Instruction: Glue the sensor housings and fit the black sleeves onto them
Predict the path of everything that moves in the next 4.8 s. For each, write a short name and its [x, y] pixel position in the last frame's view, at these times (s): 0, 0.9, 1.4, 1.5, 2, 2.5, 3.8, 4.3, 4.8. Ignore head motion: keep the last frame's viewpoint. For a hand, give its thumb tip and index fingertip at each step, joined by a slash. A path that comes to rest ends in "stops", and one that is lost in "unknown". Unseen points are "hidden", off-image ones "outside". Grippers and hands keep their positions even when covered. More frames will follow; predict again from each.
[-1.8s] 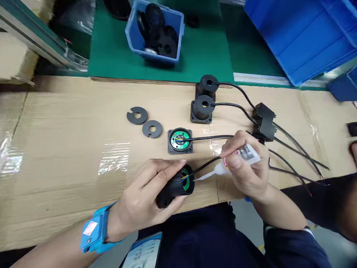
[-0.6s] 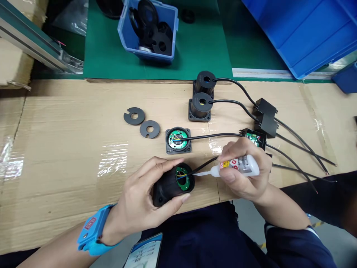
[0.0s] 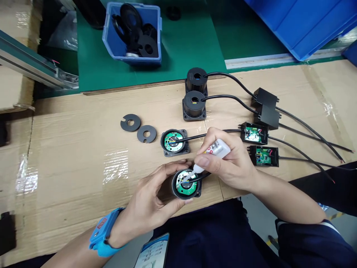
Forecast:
white glue bottle: [214, 154] [221, 145] [231, 121] [232, 121] [224, 132] [225, 134] [232, 127] [207, 127] [205, 125]
black sensor housing with cable and circuit box: [175, 142] [175, 142] [173, 144] [172, 147] [168, 159] [167, 159] [171, 153] [175, 155] [176, 155]
left hand: [188, 196]/[186, 167] [189, 200]/[189, 170] [183, 151]/[170, 131] [180, 154]/[168, 135] [175, 161]/[170, 139] [178, 163]/[168, 138] [173, 160]/[170, 141] [183, 165]/[174, 139] [185, 165]/[176, 139]
right hand: [191, 167]/[208, 162] [209, 140]/[217, 150] [220, 101]/[223, 121] [220, 105]/[220, 122] [204, 124]/[212, 133] [202, 132]/[210, 135] [222, 113]/[219, 126] [187, 121]/[201, 129] [188, 117]/[202, 128]

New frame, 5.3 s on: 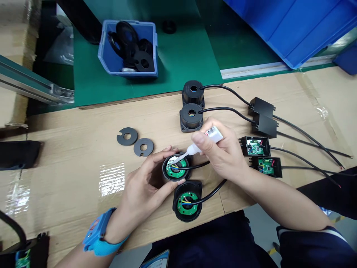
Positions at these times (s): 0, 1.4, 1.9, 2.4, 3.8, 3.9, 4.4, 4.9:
white glue bottle: [205, 141] [186, 62] stops
black slotted disc sleeve: [143, 147] hidden [164, 217] [156, 214] hidden hidden [188, 207] [186, 207]
right hand: [188, 138]/[202, 143] [229, 103]/[233, 93] [216, 199]/[215, 183] [214, 196]/[216, 190] [192, 241]/[195, 224] [190, 238]/[195, 224] [195, 229]/[201, 225] [197, 227]/[201, 226]

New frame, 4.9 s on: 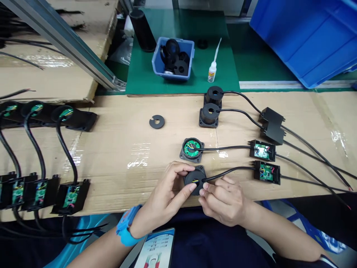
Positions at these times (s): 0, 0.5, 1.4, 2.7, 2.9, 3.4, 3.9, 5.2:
black slotted disc sleeve: [157, 121] [157, 121] [157, 121] [161, 126] [176, 137] [192, 149] stops
left hand: [190, 183]/[191, 168] [193, 157]/[192, 142] [197, 159]/[195, 137] [168, 132]/[172, 124] [175, 144]/[184, 131] [194, 159]/[203, 136] [198, 162]/[201, 139] [189, 150]/[202, 142]
right hand: [201, 196]/[204, 198] [201, 195]/[204, 197] [201, 194]/[203, 197] [199, 196]/[202, 195] [199, 197]/[201, 194] [200, 199]/[201, 195] [200, 203]/[200, 198] [189, 185]/[192, 160]

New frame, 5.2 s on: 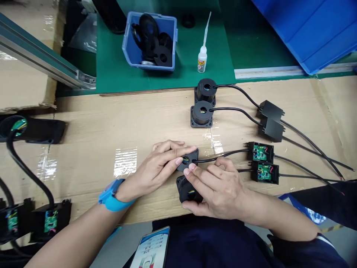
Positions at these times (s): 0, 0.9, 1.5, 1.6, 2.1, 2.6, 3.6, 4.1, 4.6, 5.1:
black slotted disc sleeve: [186, 159] [188, 162] [186, 157] [186, 156] [188, 155] [189, 158] [190, 158] [188, 158] [188, 160] [190, 166]
left hand: [181, 159]/[195, 148] [182, 160]/[198, 155] [179, 161]/[192, 163] [180, 160]/[192, 163] [179, 163]/[192, 167] [179, 162]/[196, 167] [186, 165]/[196, 167] [184, 163]/[195, 166] [188, 166]/[198, 169] [188, 234]/[192, 171]
right hand: [183, 202]/[185, 171] [185, 208]/[191, 175] [179, 217]/[187, 173] [178, 215]/[187, 173] [182, 219]/[190, 177] [214, 159]/[215, 149] [214, 203]/[216, 189] [206, 206]/[205, 199] [196, 197]/[192, 197] [214, 219]/[216, 190]

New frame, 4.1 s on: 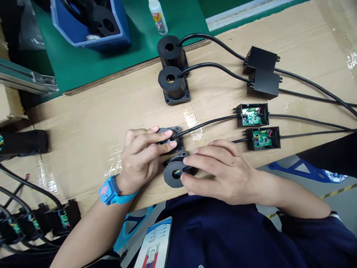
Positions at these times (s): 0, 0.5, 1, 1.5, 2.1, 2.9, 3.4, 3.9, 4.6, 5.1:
black sensor housing with cable and circuit box: [177, 170] [176, 172] [167, 175] [170, 171] [146, 105] [147, 91] [150, 90] [147, 89] [151, 92] [151, 92]
black sensor housing with cable and circuit box: [170, 140] [169, 141] [164, 144] [166, 142] [139, 78] [139, 59] [139, 59] [143, 58] [145, 65] [145, 65]
black slotted disc sleeve: [176, 173] [175, 174] [166, 177] [169, 173] [143, 106] [143, 89] [146, 88] stops
black slotted disc sleeve: [166, 138] [165, 139] [160, 144] [162, 142] [133, 74] [134, 52] [134, 52] [139, 53] stops
left hand: [164, 145]/[175, 145] [167, 147]/[177, 147] [173, 213]/[168, 150] [182, 171]/[185, 151] [163, 118]/[141, 67] [154, 106]/[145, 89] [151, 99]/[155, 88] [161, 103]/[154, 55] [171, 107]/[148, 45] outside/[27, 255]
right hand: [189, 183]/[186, 176] [179, 176]/[178, 177] [201, 195]/[197, 165] [250, 150]/[250, 126] [232, 88]/[246, 50] [230, 80]/[236, 46] [238, 67]/[246, 10] [262, 56]/[268, 7] [282, 50]/[290, 24] outside/[128, 244]

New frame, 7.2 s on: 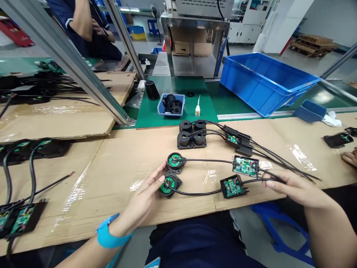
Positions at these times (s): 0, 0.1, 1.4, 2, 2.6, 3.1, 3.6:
white glue bottle: [197, 111] [197, 111] [202, 104] [243, 172] [235, 163] [237, 184] [229, 187]
black sensor housing with cable and circuit box: [175, 162] [181, 162] [185, 161] stops
black sensor housing with cable and circuit box: [169, 185] [180, 185] [184, 186] [184, 186] [185, 193] [187, 203] [188, 204]
left hand: [167, 174]/[168, 163] [175, 177]/[174, 164] [177, 105]/[173, 103] [164, 160]/[162, 157] [190, 198]/[183, 183] [190, 206]/[189, 192] [188, 204]/[187, 194]
right hand: [264, 182]/[260, 184] [269, 175]/[263, 175] [198, 105]/[201, 107] [243, 171]/[234, 167] [236, 159]/[237, 160] [233, 176]/[230, 181] [216, 185]/[221, 187]

